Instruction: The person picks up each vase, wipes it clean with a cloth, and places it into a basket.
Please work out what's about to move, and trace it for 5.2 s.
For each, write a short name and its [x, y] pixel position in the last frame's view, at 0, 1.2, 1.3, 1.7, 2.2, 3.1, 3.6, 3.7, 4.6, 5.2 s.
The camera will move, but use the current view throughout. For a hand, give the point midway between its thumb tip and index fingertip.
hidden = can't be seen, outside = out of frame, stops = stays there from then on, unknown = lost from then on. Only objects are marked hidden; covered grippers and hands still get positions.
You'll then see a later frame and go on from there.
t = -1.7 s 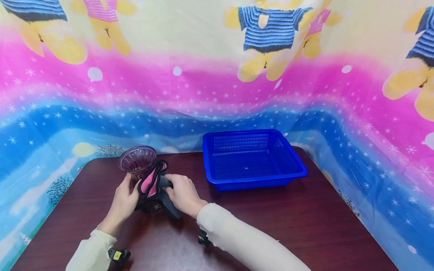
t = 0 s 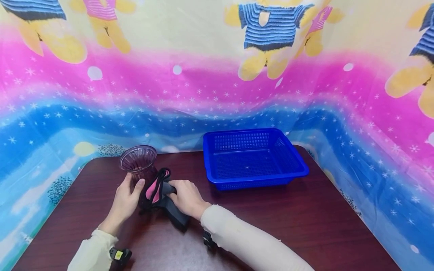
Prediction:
dark gray and pink cloth: [161, 196] [159, 189] [160, 191] [165, 198] [167, 203] [166, 203] [166, 203] [166, 202] [162, 193] [158, 188]
right hand: [168, 191] [166, 185] [167, 187] [172, 196] [174, 201] [174, 202] [173, 200] [173, 198] [168, 187] [165, 181]

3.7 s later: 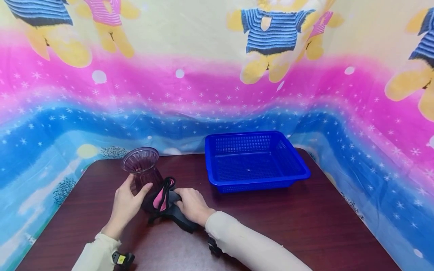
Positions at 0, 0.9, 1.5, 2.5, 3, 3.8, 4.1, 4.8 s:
dark gray and pink cloth: [168, 204] [164, 195] [160, 189] [166, 202] [168, 207] [164, 195] [161, 189] [164, 197]
right hand: [175, 200] [171, 189] [168, 183] [173, 198] [175, 206] [171, 188] [168, 183] [171, 191]

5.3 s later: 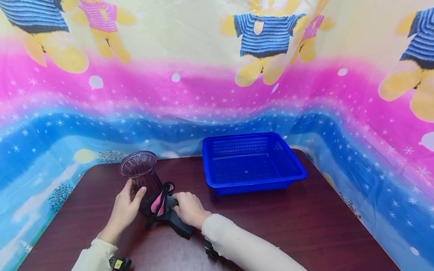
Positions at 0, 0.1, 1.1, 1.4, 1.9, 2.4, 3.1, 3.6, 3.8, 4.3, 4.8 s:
dark gray and pink cloth: [165, 209] [166, 209] [160, 193] [158, 190] [161, 196] [165, 205] [165, 203] [159, 193] [158, 191] [158, 194] [163, 203]
right hand: [173, 207] [173, 207] [167, 189] [165, 185] [167, 192] [172, 202] [170, 199] [165, 188] [164, 185] [166, 189] [170, 198]

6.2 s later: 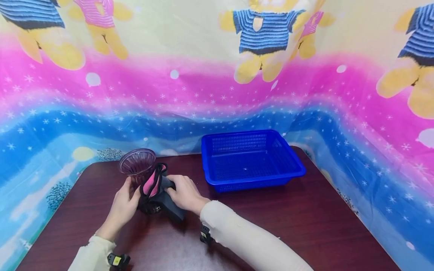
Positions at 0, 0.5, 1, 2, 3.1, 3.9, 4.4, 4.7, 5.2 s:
dark gray and pink cloth: [158, 191] [158, 190] [162, 200] [166, 205] [166, 204] [166, 206] [165, 207] [164, 205] [160, 194]
right hand: [165, 186] [164, 185] [169, 195] [172, 200] [172, 199] [172, 200] [171, 203] [170, 200] [167, 188]

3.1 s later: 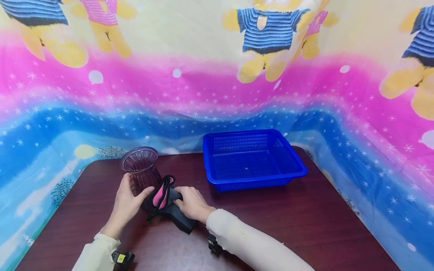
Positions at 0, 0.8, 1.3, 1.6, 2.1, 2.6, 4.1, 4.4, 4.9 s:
dark gray and pink cloth: [167, 202] [167, 204] [167, 206] [166, 204] [162, 193] [159, 188] [166, 204] [164, 197] [159, 188]
right hand: [174, 197] [174, 199] [173, 202] [172, 199] [169, 187] [167, 183] [173, 199] [171, 192] [166, 183]

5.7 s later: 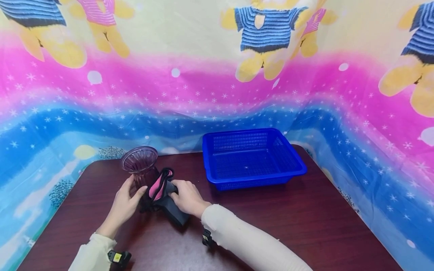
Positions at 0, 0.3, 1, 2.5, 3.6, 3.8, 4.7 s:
dark gray and pink cloth: [163, 196] [166, 201] [166, 203] [161, 192] [167, 207] [167, 206] [161, 190]
right hand: [170, 190] [173, 196] [173, 198] [168, 187] [176, 205] [176, 204] [166, 185]

